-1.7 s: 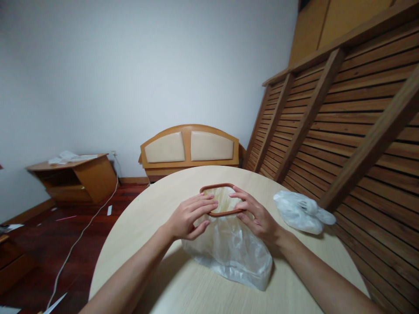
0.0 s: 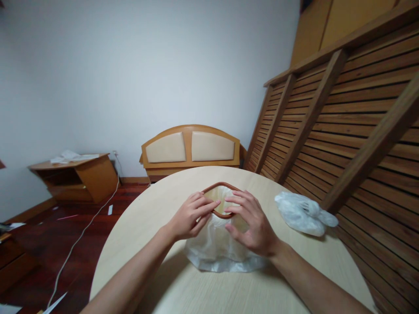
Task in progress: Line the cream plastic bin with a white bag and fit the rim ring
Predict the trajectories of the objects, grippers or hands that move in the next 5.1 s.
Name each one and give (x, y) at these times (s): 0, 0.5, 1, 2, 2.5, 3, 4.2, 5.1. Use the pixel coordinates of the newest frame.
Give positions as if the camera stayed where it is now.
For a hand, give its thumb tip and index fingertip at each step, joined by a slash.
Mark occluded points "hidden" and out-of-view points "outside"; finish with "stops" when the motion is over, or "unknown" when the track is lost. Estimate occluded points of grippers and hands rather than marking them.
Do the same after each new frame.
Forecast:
brown rim ring: (221, 200) (223, 196) (217, 192) (220, 193) (220, 194) (222, 195) stops
translucent white liner bag: (219, 239) (222, 237) (222, 228) (225, 233) (225, 232) (228, 237) (226, 238) (221, 238)
left hand: (208, 214)/(222, 203) (206, 205)/(210, 203) (211, 208)/(215, 203) (212, 213)/(212, 208) (210, 213)/(212, 209) (212, 215)/(215, 210) stops
right hand: (227, 223)/(225, 212) (232, 214)/(228, 213) (236, 204)/(235, 188) (237, 206)/(233, 204) (239, 205)/(234, 208) (241, 206)/(236, 211) (239, 217)/(232, 208) (238, 215)/(228, 206)

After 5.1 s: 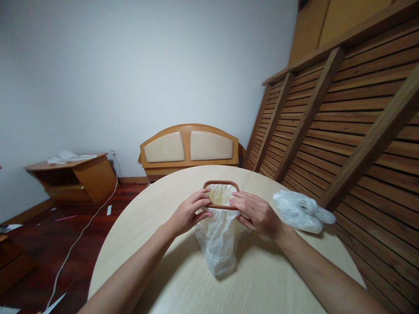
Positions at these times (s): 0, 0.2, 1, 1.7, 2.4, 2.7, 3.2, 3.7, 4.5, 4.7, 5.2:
cream plastic bin: (220, 214) (220, 213) (220, 207) (217, 203) (216, 202) (216, 202) (220, 207) (234, 190) (251, 172) (256, 174) (256, 174)
brown rim ring: (221, 194) (220, 193) (221, 188) (216, 184) (214, 183) (216, 183) (221, 187) (237, 173) (255, 160) stops
translucent white liner bag: (219, 236) (220, 234) (219, 221) (221, 216) (217, 213) (218, 214) (226, 227) (233, 201) (248, 181) (257, 181) (257, 181)
left hand: (212, 215)/(214, 207) (210, 213)/(214, 203) (202, 203)/(207, 185) (208, 207)/(201, 181) (210, 209)/(189, 180) (207, 204)/(204, 184) (207, 207)/(202, 184) (212, 218)/(207, 204) (211, 220)/(212, 212) (212, 223)/(213, 213) (217, 231)/(219, 216)
right hand: (237, 213)/(227, 204) (236, 217)/(226, 200) (237, 219)/(233, 197) (230, 213)/(239, 185) (236, 218)/(236, 190) (231, 217)/(238, 186) (233, 210)/(226, 197) (238, 186)/(234, 178) (252, 171)/(251, 162) (232, 194)/(229, 186) (224, 226)/(221, 210)

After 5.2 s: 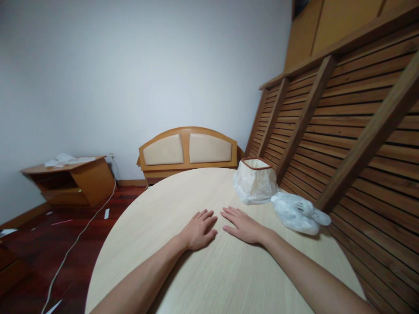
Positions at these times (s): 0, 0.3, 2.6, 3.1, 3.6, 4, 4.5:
cream plastic bin: (254, 178) (254, 178) hidden (205, 203) stops
brown rim ring: (255, 164) (255, 164) (207, 177) (245, 193) (247, 200) (252, 202) (252, 202)
translucent white liner bag: (254, 185) (254, 185) hidden (211, 222) (208, 210) (209, 213) (209, 208)
right hand: (223, 228)/(220, 213) (223, 228)/(220, 213) (211, 186)/(212, 188) (238, 200)/(239, 203) (240, 209)/(241, 210) (236, 207)/(237, 211) (231, 207)/(233, 216)

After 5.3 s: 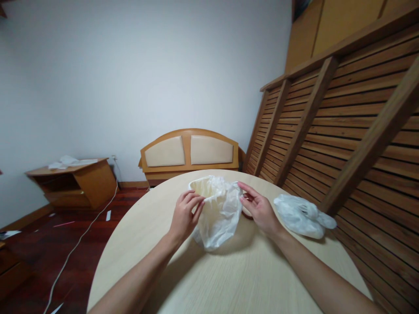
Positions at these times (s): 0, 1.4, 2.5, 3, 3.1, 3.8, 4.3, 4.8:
cream plastic bin: (208, 201) (235, 201) (212, 189) stops
translucent white liner bag: (217, 213) (222, 209) (214, 200) (213, 202) (213, 203) (210, 201) (214, 203) (226, 211)
left hand: (203, 202)/(206, 201) (220, 228)/(220, 230) (204, 213)/(205, 209) (196, 205)/(191, 205) (198, 206)/(193, 202) (175, 188)/(174, 181) (164, 192)/(166, 189) (204, 217)/(210, 222)
right hand: (239, 197)/(236, 184) (232, 237)/(218, 234) (230, 207)/(229, 195) (235, 206)/(229, 200) (235, 206)/(229, 200) (244, 199)/(236, 193) (265, 191)/(258, 183) (245, 196)/(242, 195)

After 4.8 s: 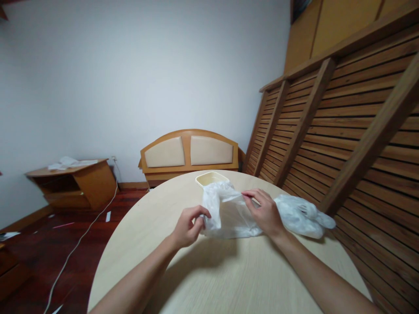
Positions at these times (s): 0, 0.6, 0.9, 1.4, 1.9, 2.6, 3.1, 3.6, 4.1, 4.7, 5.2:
cream plastic bin: (210, 181) (210, 181) (210, 181) (210, 181) (209, 200) (206, 206) (197, 200) (194, 198) stops
translucent white liner bag: (226, 211) (220, 209) (219, 213) (226, 205) (230, 226) (240, 212) (249, 209) (248, 222) (241, 241) (221, 231) (227, 228)
left hand: (204, 217)/(210, 221) (202, 199)/(199, 190) (210, 209)/(208, 201) (226, 237)/(237, 230) (208, 210)/(211, 192) (203, 203)/(205, 202) (193, 197)/(195, 195) (203, 209)/(210, 199) (222, 239)/(236, 220) (213, 211)/(216, 204) (238, 239)/(234, 216)
right hand: (245, 196)/(241, 195) (221, 244)/(212, 251) (226, 218)/(226, 207) (227, 207)/(234, 189) (231, 204)/(229, 204) (255, 190)/(250, 186) (261, 188)/(258, 189) (239, 201)/(243, 187) (229, 241)/(222, 238) (222, 235)/(223, 197) (224, 228)/(233, 193)

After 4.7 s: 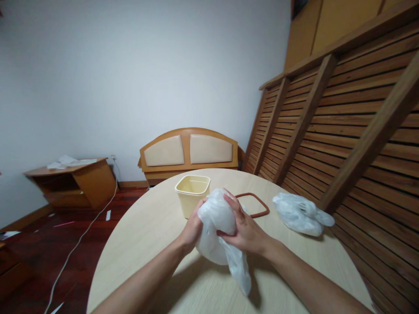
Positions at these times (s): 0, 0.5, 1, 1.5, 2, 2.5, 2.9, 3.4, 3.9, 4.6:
translucent white liner bag: (219, 230) (226, 227) (217, 223) (222, 219) (154, 207) (148, 214) (151, 211) stops
knotted white plastic bag: (300, 214) (300, 214) (300, 214) (300, 214) (303, 212) (290, 213) (246, 226) (220, 250) (218, 248) (222, 248)
left hand: (212, 210)/(215, 203) (236, 238)/(233, 215) (217, 215)/(214, 206) (230, 227)/(214, 198) (155, 192)/(155, 182) (166, 193)/(158, 180) (212, 217)/(212, 200) (221, 227)/(221, 223) (219, 227)/(220, 222) (224, 229)/(220, 228)
right hand: (221, 234)/(222, 196) (223, 227)/(232, 192) (219, 228)/(235, 188) (222, 231)/(224, 195) (272, 191)/(273, 184) (285, 199)/(286, 193) (242, 210)/(238, 192) (229, 228)/(221, 205) (231, 235)/(221, 218) (231, 216)/(236, 216)

